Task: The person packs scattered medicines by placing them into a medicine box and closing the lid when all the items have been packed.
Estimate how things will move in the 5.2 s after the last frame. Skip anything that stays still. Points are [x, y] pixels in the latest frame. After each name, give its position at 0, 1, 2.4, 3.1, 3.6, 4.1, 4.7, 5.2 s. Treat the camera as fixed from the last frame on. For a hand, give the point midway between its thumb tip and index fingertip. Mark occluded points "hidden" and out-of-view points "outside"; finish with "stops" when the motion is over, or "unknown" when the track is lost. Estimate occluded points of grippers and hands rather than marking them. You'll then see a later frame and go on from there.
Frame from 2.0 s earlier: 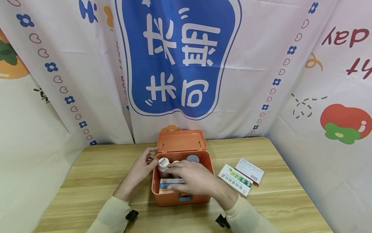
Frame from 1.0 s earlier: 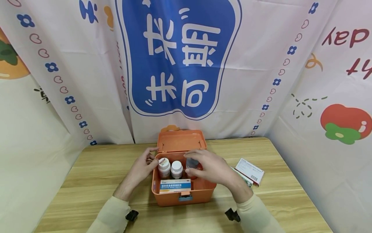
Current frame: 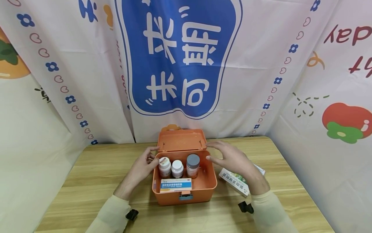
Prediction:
white and red medicine carton: [259, 170] [259, 170] [259, 170] [250, 171] [250, 171] [246, 168] [243, 163] [242, 162]
right hand: [201, 151] [218, 147] [231, 157] [233, 164] [233, 165] [230, 160] [228, 155] [232, 156]

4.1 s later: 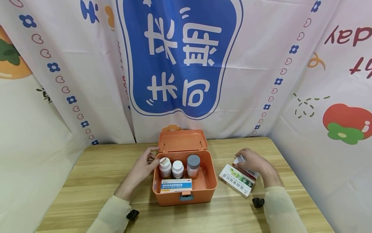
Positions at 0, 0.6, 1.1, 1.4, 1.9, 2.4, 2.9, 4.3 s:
white and red medicine carton: [246, 168] [243, 163] [243, 162] [243, 162] [241, 158] [237, 153] [230, 149] [206, 151]
right hand: [230, 161] [228, 155] [232, 156] [233, 157] [232, 153] [229, 149] [222, 147] [198, 150]

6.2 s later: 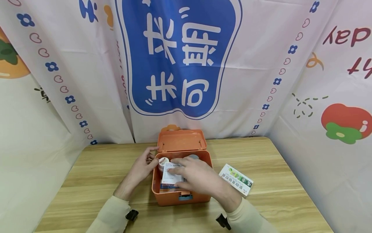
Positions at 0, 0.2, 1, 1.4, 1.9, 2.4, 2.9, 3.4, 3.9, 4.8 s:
white and red medicine carton: [175, 175] [173, 177] [173, 185] stops
right hand: [166, 178] [164, 180] [160, 183] [168, 175] [180, 166] [193, 161] [203, 158] [210, 158] [214, 160] [219, 173]

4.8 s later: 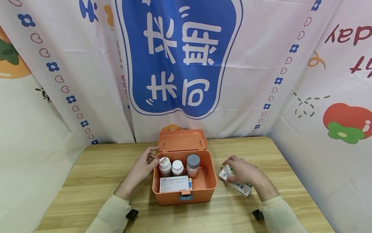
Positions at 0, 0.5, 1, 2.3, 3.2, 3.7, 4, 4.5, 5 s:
white and green medicine carton: [235, 181] [235, 181] [234, 177] [229, 156] [222, 151] [215, 150] [209, 149] [200, 149] [191, 153]
right hand: [219, 173] [221, 175] [221, 170] [218, 153] [212, 149] [205, 148] [198, 148] [190, 149] [180, 154]

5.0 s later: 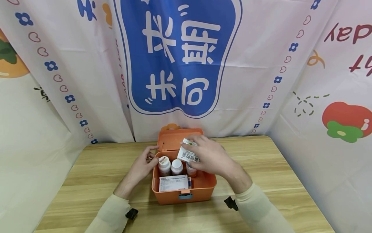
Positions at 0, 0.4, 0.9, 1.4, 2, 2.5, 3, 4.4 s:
white and green medicine carton: [191, 152] [185, 157] [178, 165] [172, 173] [172, 179] [174, 182] stops
right hand: [180, 153] [174, 159] [168, 168] [162, 177] [160, 182] [161, 176] [173, 163] [199, 141]

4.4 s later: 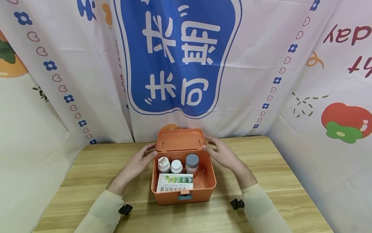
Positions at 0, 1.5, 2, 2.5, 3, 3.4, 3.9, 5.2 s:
left hand: [151, 147] [152, 143] [151, 140] [151, 138] [149, 137] [148, 137] [147, 137] [150, 143]
right hand: [198, 141] [198, 140] [199, 138] [201, 135] [203, 133] [204, 133] [205, 133] [203, 142]

